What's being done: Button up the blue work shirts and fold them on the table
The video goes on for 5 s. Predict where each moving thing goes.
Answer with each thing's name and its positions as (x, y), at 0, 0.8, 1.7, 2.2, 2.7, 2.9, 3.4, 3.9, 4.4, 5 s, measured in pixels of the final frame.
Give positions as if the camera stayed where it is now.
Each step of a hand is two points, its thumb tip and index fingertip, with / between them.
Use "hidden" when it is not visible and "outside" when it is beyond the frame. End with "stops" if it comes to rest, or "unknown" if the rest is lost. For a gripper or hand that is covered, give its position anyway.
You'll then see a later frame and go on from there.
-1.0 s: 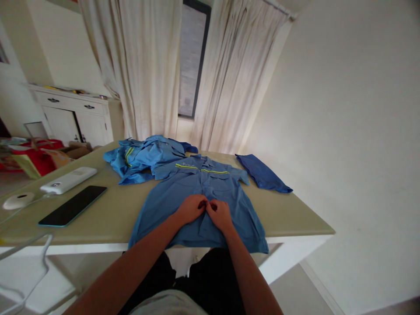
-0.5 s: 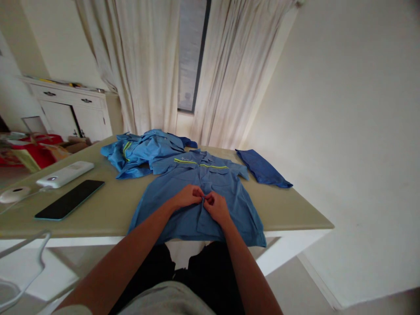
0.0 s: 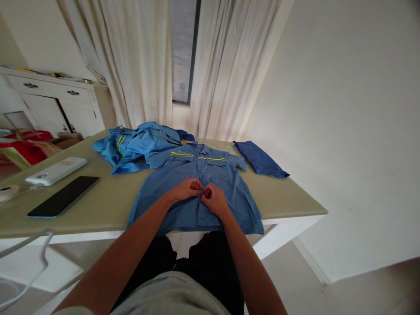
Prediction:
blue short-sleeved work shirt with yellow stripe: (199, 173) (200, 173) (200, 174) (200, 174) (200, 173) (200, 173) (199, 173) (200, 174) (201, 176) (202, 185)
left hand: (200, 195)/(201, 190) (202, 190)/(203, 188) (203, 192)/(203, 188) (202, 192)/(204, 188) (204, 193)/(205, 187) (202, 193)/(205, 188) (202, 194)/(205, 188) (202, 191)/(205, 183) (195, 214)/(200, 201) (193, 195)/(196, 191)
right hand: (203, 196)/(204, 194) (204, 194)/(203, 194) (203, 194)/(202, 191) (205, 191)/(203, 191) (207, 190)/(205, 191) (206, 190)/(205, 191) (205, 191)/(203, 191) (206, 188)/(206, 187) (212, 231)/(212, 208) (225, 198)/(223, 191)

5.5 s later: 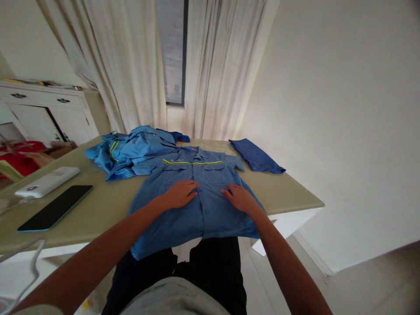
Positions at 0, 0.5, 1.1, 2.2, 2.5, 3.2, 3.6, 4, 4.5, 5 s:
blue short-sleeved work shirt with yellow stripe: (198, 188) (198, 191) (196, 193) (197, 195) (198, 196) (205, 198) (205, 198) (202, 193) stops
left hand: (198, 196)/(202, 190) (202, 229)/(211, 208) (162, 218)/(169, 200) (111, 266)/(123, 250) (108, 277)/(131, 258) (165, 207)/(172, 201) (187, 151)/(190, 151) (187, 153)/(188, 154) (187, 153)/(188, 153) (198, 155)/(194, 160)
right hand: (222, 193)/(223, 186) (249, 189)/(252, 184) (268, 229)/(265, 233) (269, 236)/(272, 226) (276, 241)/(278, 228) (271, 213)/(270, 206) (213, 170)/(212, 168) (203, 155)/(201, 154) (198, 152)/(201, 156) (201, 158)/(200, 156)

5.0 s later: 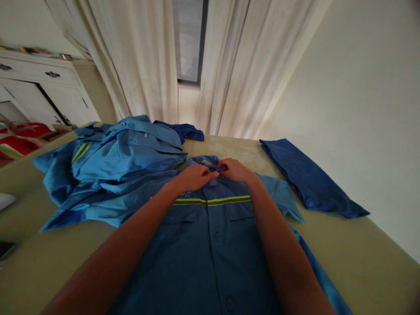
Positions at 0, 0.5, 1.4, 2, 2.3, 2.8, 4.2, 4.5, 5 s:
left hand: (215, 175)/(207, 180) (209, 176)/(205, 179) (200, 166)/(199, 158) (201, 163)/(200, 158) (197, 155)/(195, 148) (200, 165)/(200, 157) (83, 206)/(87, 203) (123, 194)/(121, 194) (81, 167)/(78, 165)
right hand: (218, 175)/(217, 171) (219, 175)/(215, 162) (223, 166)/(227, 165) (224, 159)/(225, 157) (222, 154)/(225, 147) (209, 164)/(212, 156) (157, 226)/(154, 196) (157, 232)/(154, 199) (149, 227)/(152, 195)

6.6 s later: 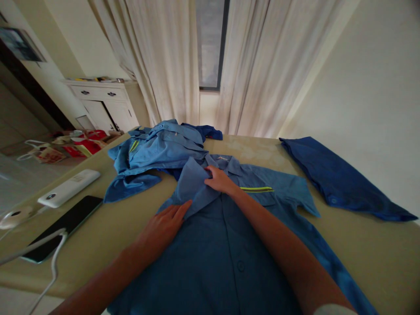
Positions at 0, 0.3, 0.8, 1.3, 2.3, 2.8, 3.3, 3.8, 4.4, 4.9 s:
left hand: (180, 218)/(193, 205) (204, 189)/(203, 189) (210, 166)/(209, 162) (210, 159)/(210, 154) (200, 170)/(207, 164) (190, 161)/(194, 158) (194, 157)/(191, 159) (193, 159)/(192, 158) (197, 170)/(201, 167) (194, 174)/(201, 173)
right hand: (205, 180)/(202, 169) (221, 159)/(219, 154) (234, 161)/(237, 155) (235, 160)/(234, 159) (298, 185)/(305, 182) (299, 191)/(309, 188) (221, 190)/(222, 178) (218, 157)/(220, 157) (218, 184)/(212, 180) (234, 191)/(234, 175)

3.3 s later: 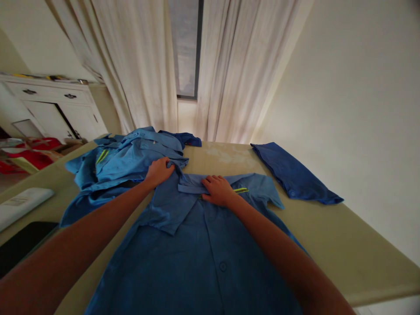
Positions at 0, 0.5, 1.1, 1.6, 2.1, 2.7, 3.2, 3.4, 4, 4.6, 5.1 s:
left hand: (174, 165)/(171, 166) (173, 166)/(171, 165) (177, 177)/(181, 174) (174, 181)/(181, 180) (216, 188)/(213, 183) (243, 188)/(246, 179) (265, 219)/(265, 201) (250, 190)/(248, 186) (243, 192)/(240, 176) (234, 180)/(232, 175) (225, 180)/(226, 176)
right hand: (201, 195)/(202, 183) (198, 163)/(200, 163) (199, 189)/(193, 185) (214, 194)/(213, 179) (265, 187)/(277, 191) (270, 184)/(267, 179) (267, 194)/(280, 187) (271, 191)/(277, 195) (276, 178)/(274, 181) (234, 204)/(237, 190) (246, 204)/(238, 192)

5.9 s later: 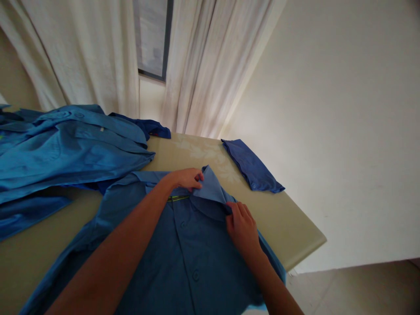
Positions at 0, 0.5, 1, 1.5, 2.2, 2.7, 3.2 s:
blue short-sleeved work shirt with yellow stripe: (181, 223) (181, 223) (180, 224) (180, 223) (183, 210) (184, 226) (191, 240)
left hand: (201, 187)/(203, 181) (203, 176)/(205, 165) (204, 171)/(201, 170) (201, 176)/(199, 173) (200, 168)/(200, 165) (155, 182)/(153, 173) (112, 265)/(114, 229)
right hand: (230, 215)/(222, 206) (231, 223)/(222, 218) (232, 221)/(229, 213) (236, 199)/(235, 197) (237, 191)/(235, 192) (237, 191)/(234, 191) (216, 200)/(221, 189)

